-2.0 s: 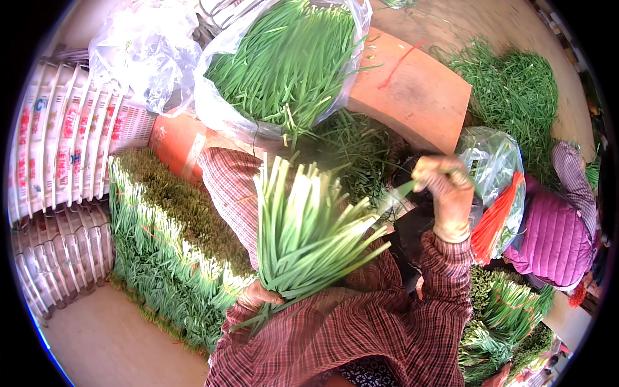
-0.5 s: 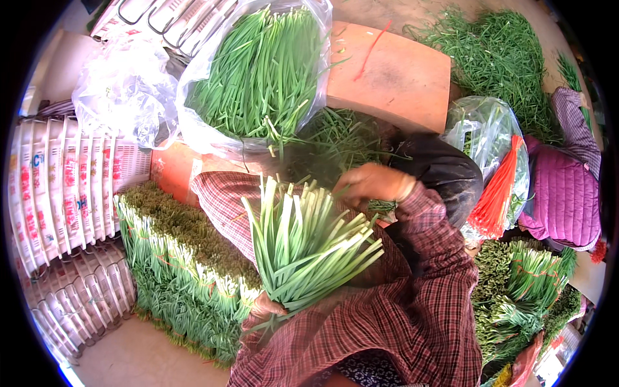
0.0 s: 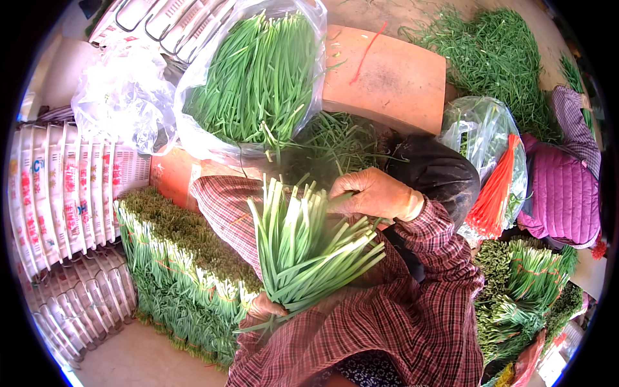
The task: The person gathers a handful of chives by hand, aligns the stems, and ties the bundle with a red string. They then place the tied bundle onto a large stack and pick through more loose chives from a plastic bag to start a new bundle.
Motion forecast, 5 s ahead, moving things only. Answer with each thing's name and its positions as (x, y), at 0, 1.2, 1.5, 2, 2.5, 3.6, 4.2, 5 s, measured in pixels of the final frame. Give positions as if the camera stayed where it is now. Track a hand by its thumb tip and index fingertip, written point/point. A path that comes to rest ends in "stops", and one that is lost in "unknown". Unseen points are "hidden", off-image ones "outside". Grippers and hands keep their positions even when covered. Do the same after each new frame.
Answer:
bunch of green chives: (304, 252) (309, 251) (309, 252) (309, 249) (301, 254) (295, 256) (287, 252) (281, 235)
single long chive leaf: hidden (453, 174) (403, 252) (452, 211) hidden hidden hidden hidden
left hand: (286, 314)/(297, 285) (285, 319)/(296, 287) (286, 319)/(296, 286) (284, 320)/(295, 287) (282, 322)/(290, 289) (274, 321)/(280, 291) (266, 311)/(271, 289) (261, 278)/(238, 249)
right hand: (331, 210)/(332, 209) (347, 193)/(347, 200) (332, 202)/(335, 209) (339, 191)/(336, 197) (367, 180)/(365, 163) (387, 156)/(386, 138) (325, 204)/(314, 207) (330, 201)/(320, 186)

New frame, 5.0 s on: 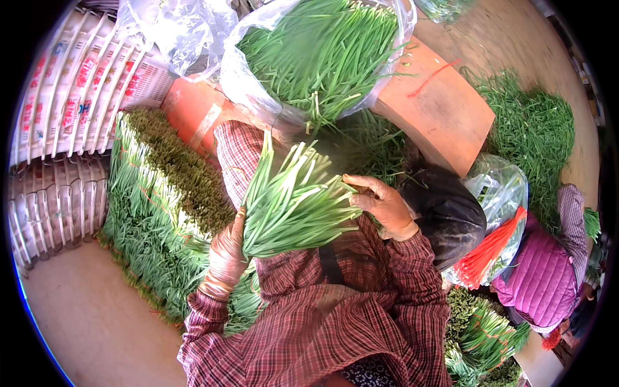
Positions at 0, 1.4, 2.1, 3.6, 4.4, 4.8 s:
left hand: (250, 244)/(240, 207) (257, 242)/(246, 202) (258, 243)/(247, 201) (258, 243)/(250, 201) (258, 241)/(254, 200) (258, 244)/(257, 202)
right hand: (356, 196)/(350, 178) (351, 195)/(347, 187) (354, 187)/(355, 185) (338, 149)/(343, 134) (323, 166)/(324, 152) (320, 153)/(325, 145)

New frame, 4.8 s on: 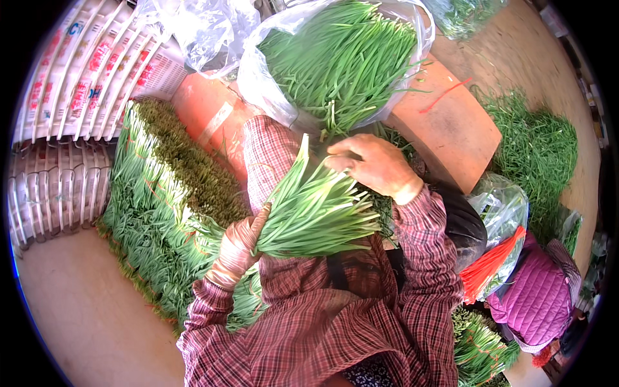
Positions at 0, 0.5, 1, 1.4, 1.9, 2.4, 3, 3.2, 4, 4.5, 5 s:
bunch of green chives: (308, 213) (306, 212) (309, 212) (307, 213) (309, 211) (308, 212) (302, 213) (304, 212) (314, 218) (309, 225) (308, 223)
right hand: (337, 162)/(341, 154) (389, 160)/(389, 140) (364, 178)/(365, 170) (375, 193)/(378, 178) (361, 202)/(364, 195) (408, 189)/(416, 176) (333, 203)/(335, 197) (340, 200)/(344, 194) (437, 194)/(441, 191) (331, 204)/(324, 185) (331, 178)/(328, 174)

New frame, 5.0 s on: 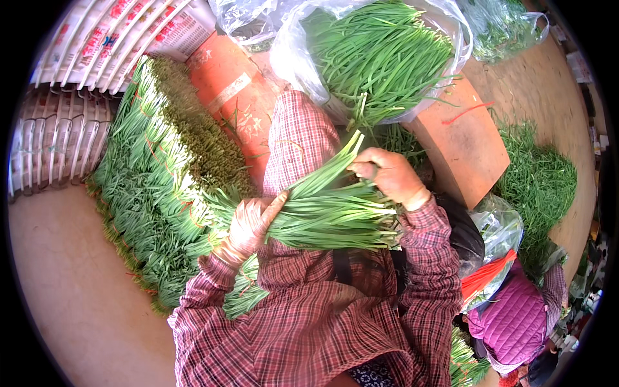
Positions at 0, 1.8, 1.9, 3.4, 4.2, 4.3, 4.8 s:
bunch of green chives: (321, 211) (315, 215) (311, 216) (306, 232) (310, 218) stops
left hand: (269, 217)/(286, 191) (277, 271)/(297, 260) (274, 271)/(292, 259) (279, 278)/(298, 265) (268, 277)/(289, 262) stops
right hand: (356, 169)/(353, 165) (379, 198)/(359, 188) (377, 179)/(351, 178) (321, 191)/(319, 187) (405, 171)/(410, 158) (387, 175)/(391, 153) (358, 171)/(357, 153)

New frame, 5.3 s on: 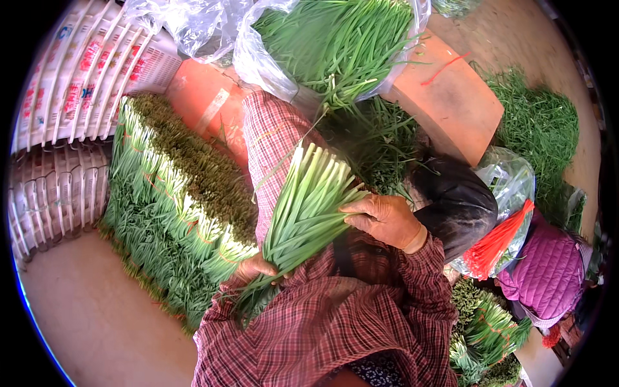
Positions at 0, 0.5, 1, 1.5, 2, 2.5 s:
bunch of green chives: (304, 213) (302, 215) (304, 202) (300, 203) (318, 196) (313, 192)
left hand: (278, 278)/(297, 257) (276, 276)/(289, 252) (275, 270)/(295, 247) (278, 245)/(253, 200) (326, 248)/(282, 192) (322, 232)/(303, 185)
right hand: (349, 218)/(348, 207) (306, 156)/(309, 151) (347, 214)/(341, 195) (332, 186)/(324, 160) (324, 190)/(325, 148) (355, 154)/(322, 149)

